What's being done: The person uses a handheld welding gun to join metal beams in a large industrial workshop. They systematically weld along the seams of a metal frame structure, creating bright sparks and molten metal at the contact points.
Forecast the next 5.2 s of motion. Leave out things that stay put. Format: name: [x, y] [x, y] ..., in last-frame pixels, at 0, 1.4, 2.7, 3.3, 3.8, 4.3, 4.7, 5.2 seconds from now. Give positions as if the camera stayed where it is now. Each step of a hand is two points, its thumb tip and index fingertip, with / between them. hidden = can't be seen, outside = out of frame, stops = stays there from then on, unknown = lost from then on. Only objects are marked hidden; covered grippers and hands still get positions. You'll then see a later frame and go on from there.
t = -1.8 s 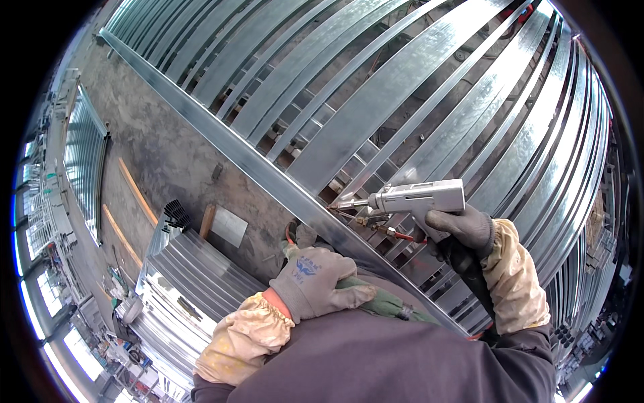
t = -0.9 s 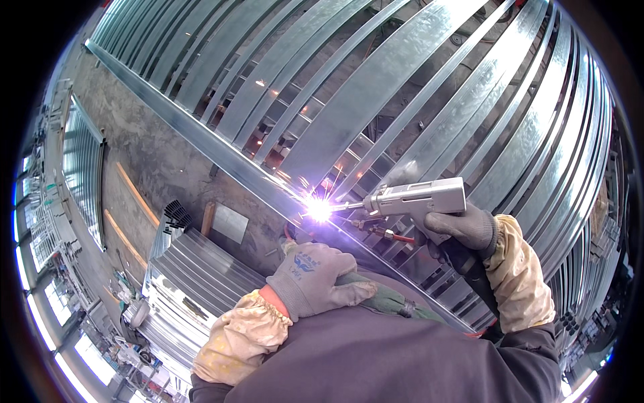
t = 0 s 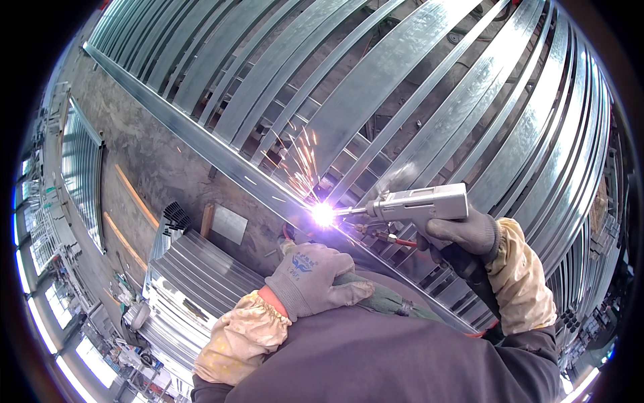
silver handheld welding gun: [425, 207] [367, 149] [373, 154] [378, 159] [384, 166] [389, 171] [393, 175] [398, 180]
green-sleeved welding cable bundle: [380, 298] [352, 282] stops
left hand: [367, 291]/[339, 277] [335, 275]/[312, 266] stops
right hand: [431, 226]/[416, 220] [372, 162]/[364, 168] [377, 171]/[364, 169] [383, 173]/[368, 173] [389, 181]/[373, 178] [395, 189]/[378, 184] [401, 194]/[385, 189] [404, 199]/[391, 192]

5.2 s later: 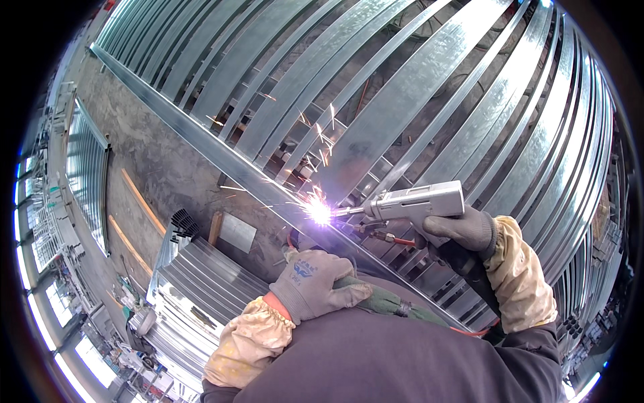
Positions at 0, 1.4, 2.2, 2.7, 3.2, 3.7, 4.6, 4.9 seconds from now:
silver handheld welding gun: [420, 205] [367, 152] [366, 153] [369, 155] [376, 161] [381, 161] [310, 111] [306, 110]
green-sleeved welding cable bundle: [377, 299] [371, 292] [370, 291] [370, 291] [371, 290] [366, 288] [351, 280] [349, 278]
left hand: [362, 291]/[341, 284] [356, 285]/[331, 278] [354, 282]/[328, 275] [354, 281]/[333, 274] [356, 282]/[329, 274] [351, 282]/[327, 274] [335, 272]/[313, 267] [334, 270]/[312, 267]
right hand: [427, 223]/[412, 214] [373, 167]/[361, 162] [369, 169]/[361, 172] [373, 173]/[365, 176] [380, 180]/[370, 180] [385, 176]/[377, 175] [307, 121]/[310, 128] [301, 120]/[305, 123]

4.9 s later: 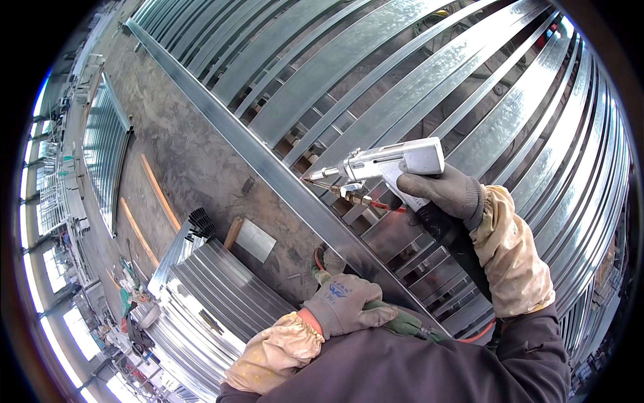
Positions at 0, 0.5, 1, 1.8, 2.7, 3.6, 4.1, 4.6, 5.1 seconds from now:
silver handheld welding gun: [397, 165] [395, 167] [396, 169] [401, 175] [409, 185] [416, 195] [421, 201] [425, 207] [424, 209]
right hand: [398, 180]/[389, 174] [396, 180]/[387, 181] [398, 185]/[389, 187] [403, 193]/[390, 189] [410, 205]/[397, 203] [418, 215]/[406, 211] [421, 222]/[409, 212] [426, 227]/[411, 217] [426, 228]/[411, 215]

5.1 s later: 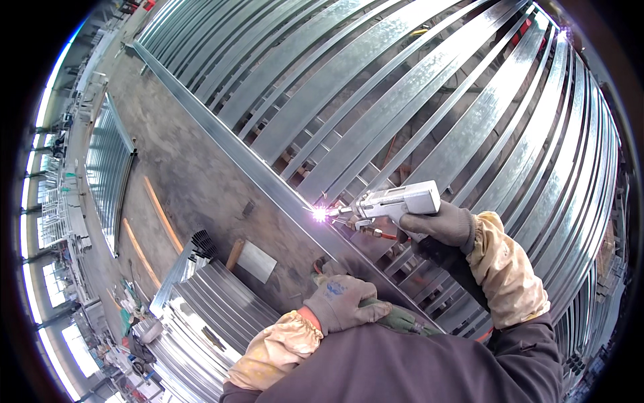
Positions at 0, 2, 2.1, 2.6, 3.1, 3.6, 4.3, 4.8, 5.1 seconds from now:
silver handheld welding gun: [399, 205] hidden hidden [549, 50] [325, 123] [313, 128] [309, 130] [312, 129] [313, 132]
green-sleeved welding cable bundle: [397, 317] outside outside hidden hidden hidden hidden hidden hidden
left hand: [385, 308]/[365, 305] [286, 250]/[290, 246] [285, 234]/[285, 233] [238, 153]/[245, 153] [225, 142]/[229, 149] [221, 139]/[229, 152] stops

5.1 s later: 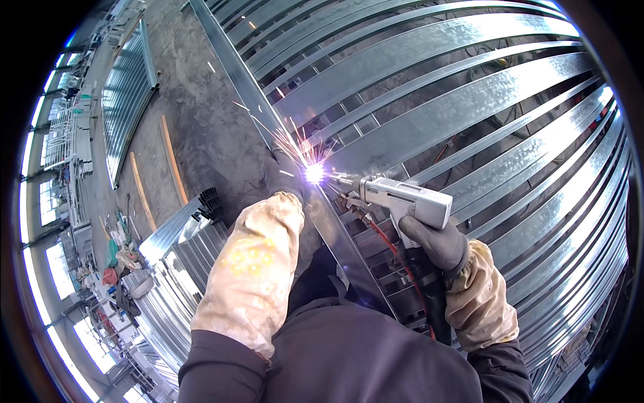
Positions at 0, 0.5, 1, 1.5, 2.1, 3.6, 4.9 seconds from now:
silver handheld welding gun: [406, 201] [408, 207] [408, 211] [409, 217] [412, 222] [416, 239] [427, 259]
right hand: [404, 221]/[394, 211] [404, 229]/[395, 211] [404, 233]/[397, 222] [404, 239]/[397, 232] [406, 245]/[397, 226] [410, 260]/[403, 241] [424, 279]/[415, 258]

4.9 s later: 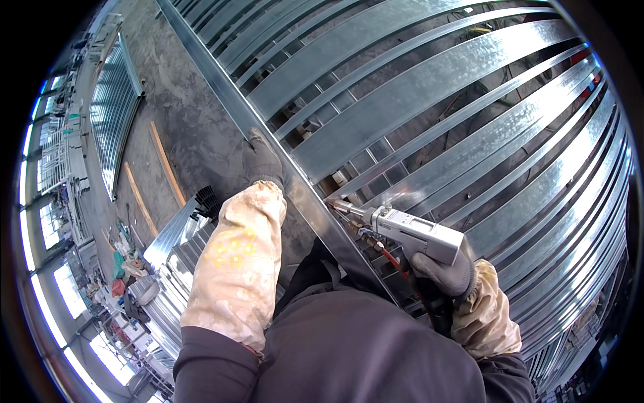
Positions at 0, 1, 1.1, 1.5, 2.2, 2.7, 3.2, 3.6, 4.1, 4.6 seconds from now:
silver handheld welding gun: [418, 236] [421, 240] [422, 240] [425, 245] [401, 48] [367, 139] [370, 154] [370, 154] [372, 158] [378, 164]
left hand: [251, 128]/[258, 135] [254, 127]/[260, 138] [250, 127]/[258, 137] [254, 126]/[259, 135] [266, 137]/[271, 140] [216, 69]/[211, 83] stops
right hand: [416, 257]/[406, 236] [417, 263]/[409, 241] [418, 264]/[409, 241] [421, 271]/[414, 241] [383, 89]/[377, 78] [360, 158]/[358, 146] [365, 174]/[360, 157] [365, 175]/[360, 154] [368, 179]/[361, 161] [372, 186]/[366, 170]

